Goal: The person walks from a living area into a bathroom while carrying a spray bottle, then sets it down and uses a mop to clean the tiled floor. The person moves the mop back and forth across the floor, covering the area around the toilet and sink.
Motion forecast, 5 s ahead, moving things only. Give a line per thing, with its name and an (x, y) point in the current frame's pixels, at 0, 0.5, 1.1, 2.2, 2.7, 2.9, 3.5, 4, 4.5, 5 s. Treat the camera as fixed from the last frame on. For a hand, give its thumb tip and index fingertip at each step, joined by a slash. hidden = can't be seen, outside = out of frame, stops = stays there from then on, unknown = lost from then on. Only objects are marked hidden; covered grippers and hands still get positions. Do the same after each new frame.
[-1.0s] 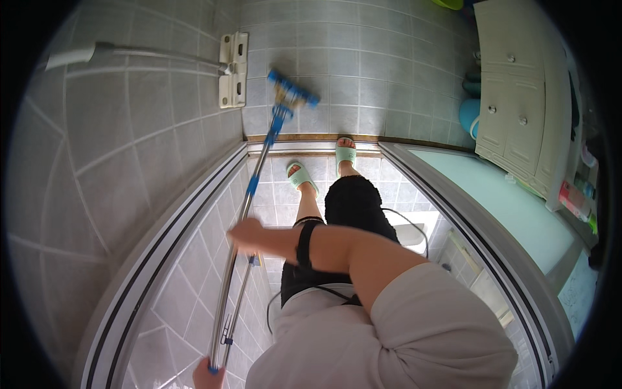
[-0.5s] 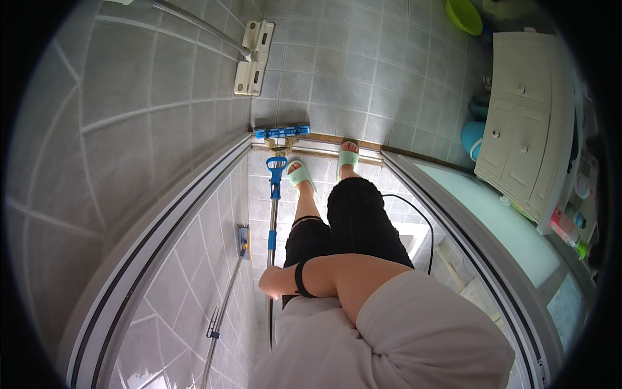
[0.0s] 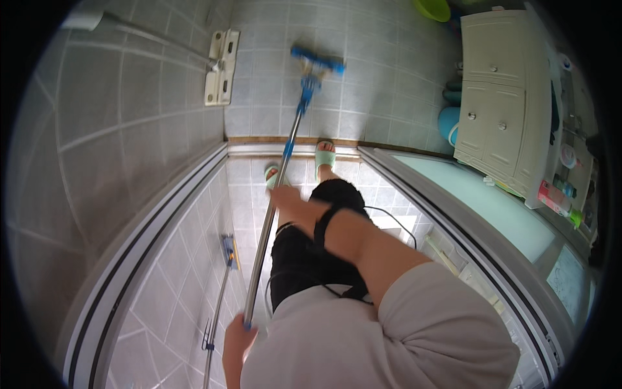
blue sponge mop with metal handle: (287, 160) (278, 189) (275, 191) (248, 270) (261, 291) (274, 301) (265, 322) (283, 322) (291, 314) (281, 321)
pink spray bottle with green nozzle: (558, 202) (558, 202) (551, 204) (362, 281) (382, 312) (361, 310) (320, 316) (382, 307) (377, 311) (324, 325)
left hand: (252, 327)/(246, 320) (234, 300)/(226, 291) (228, 292)/(225, 284) (251, 328)/(248, 332) (262, 326)/(260, 331) (263, 338)/(266, 344) (260, 353)/(265, 356) (284, 354)/(284, 354) (289, 350)/(284, 352) (288, 357)/(285, 356)
right hand: (267, 199)/(277, 197) (426, 91)/(441, 97) (563, 184)/(565, 200) (353, 261)/(365, 238) (380, 295)/(389, 284) (355, 296)/(362, 286) (315, 312)/(317, 305) (385, 297)/(393, 290) (373, 305)/(378, 297) (321, 325)/(320, 318)

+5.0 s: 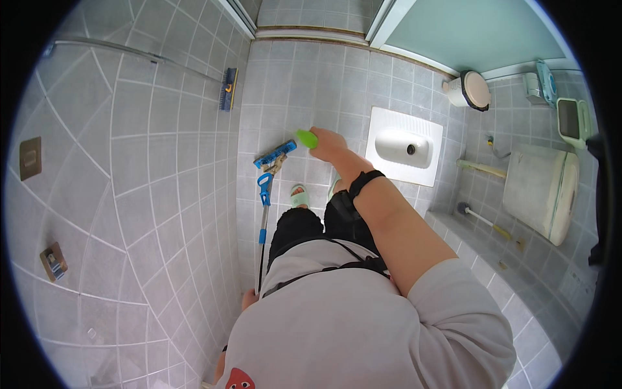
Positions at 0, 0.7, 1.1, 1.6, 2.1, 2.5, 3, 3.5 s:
blue sponge mop with metal handle: (264, 222) (248, 207) (283, 214) (338, 238) (288, 234) (302, 217) (294, 115) (297, 101)
pink spray bottle with green nozzle: (319, 151) (381, 242) (428, 358) outside outside hidden hidden hidden
left hand: (262, 293)/(258, 293) (221, 259)/(214, 259) (275, 226)/(267, 225) (309, 239)/(303, 239) (242, 268)/(237, 270) (257, 264)/(253, 261) (289, 147)/(288, 143) (325, 109)/(310, 109)
right hand: (314, 146)/(312, 133) (384, 228)/(403, 219) (437, 357)/(438, 363) outside outside (369, 258)/(371, 249) (324, 216)/(321, 166) (342, 130)/(335, 129)

